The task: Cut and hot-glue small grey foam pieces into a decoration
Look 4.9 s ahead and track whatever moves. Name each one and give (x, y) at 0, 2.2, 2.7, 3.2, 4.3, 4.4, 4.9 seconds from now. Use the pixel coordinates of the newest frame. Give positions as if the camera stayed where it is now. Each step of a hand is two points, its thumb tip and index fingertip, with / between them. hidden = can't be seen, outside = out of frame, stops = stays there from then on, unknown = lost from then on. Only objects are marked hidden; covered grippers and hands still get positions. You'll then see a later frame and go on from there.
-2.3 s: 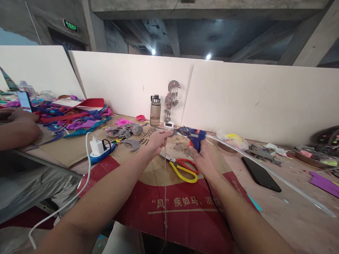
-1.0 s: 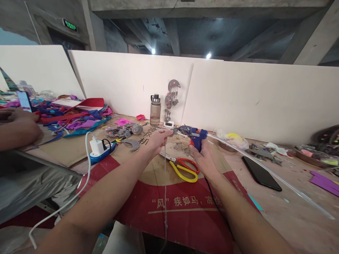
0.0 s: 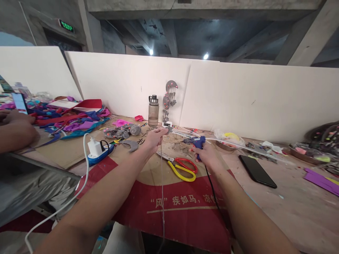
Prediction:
small grey foam piece on a string: (169, 129) (196, 188) (190, 159) (187, 144) (181, 138) (181, 137) (181, 142)
left hand: (170, 129)/(167, 133) (201, 180)/(199, 186) unknown

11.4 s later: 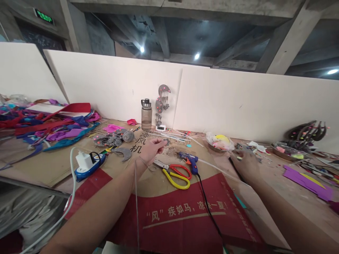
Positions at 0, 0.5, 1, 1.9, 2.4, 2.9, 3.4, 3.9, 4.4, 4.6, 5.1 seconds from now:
red and yellow scissors: (173, 173) (173, 173) (173, 173) (173, 173) (173, 173) (173, 173) (171, 173) (178, 151) stops
small grey foam piece on a string: (167, 141) (169, 142) (173, 146) (174, 150) (174, 150) (162, 139) (160, 135) (160, 134) (163, 138) stops
left hand: (168, 142)/(163, 145) (170, 142)/(166, 142) (174, 148)/(170, 144) (175, 152)/(174, 145) (174, 150)/(171, 145) (167, 141)/(162, 141) (165, 138)/(162, 138) (162, 136)/(158, 139) (169, 142)/(165, 142) (170, 143)/(167, 143) (171, 145)/(168, 145)
right hand: (229, 154)/(231, 155) (173, 147)/(172, 145) (177, 147)/(173, 146) (176, 150)/(174, 152) (180, 147)/(179, 150) (168, 164)/(164, 169) (175, 175)/(174, 169) (177, 161)/(172, 147) (172, 156)/(175, 143) stops

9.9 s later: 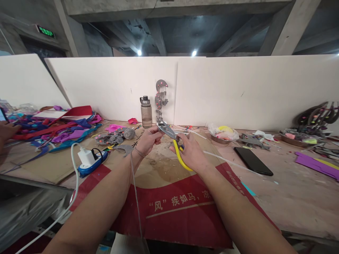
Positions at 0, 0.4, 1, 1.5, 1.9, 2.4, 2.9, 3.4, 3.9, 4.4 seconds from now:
red and yellow scissors: (177, 144) (178, 144) (177, 144) (177, 144) (177, 144) (177, 143) (183, 140) (187, 138) (188, 139) (185, 139)
small grey foam piece on a string: (161, 130) (162, 129) (161, 130) (161, 129) (162, 129) (163, 128) (164, 130) (167, 131) (175, 141) (165, 132)
left hand: (166, 133)/(163, 135) (168, 134)/(165, 136) (167, 134)/(165, 134) (165, 131)/(162, 135) (166, 132)/(163, 134) (166, 132)/(164, 133) (166, 131)/(163, 132) (168, 133)/(165, 135) (176, 142)/(172, 142) (167, 133)/(163, 133)
right hand: (171, 147)/(176, 137) (171, 147)/(175, 138) (171, 147)/(175, 138) (171, 146)/(175, 138) (171, 146)/(174, 138) (171, 146)/(174, 140) (176, 139)/(177, 138) (177, 138)/(180, 132) (177, 140)/(182, 133) (177, 139)/(180, 136)

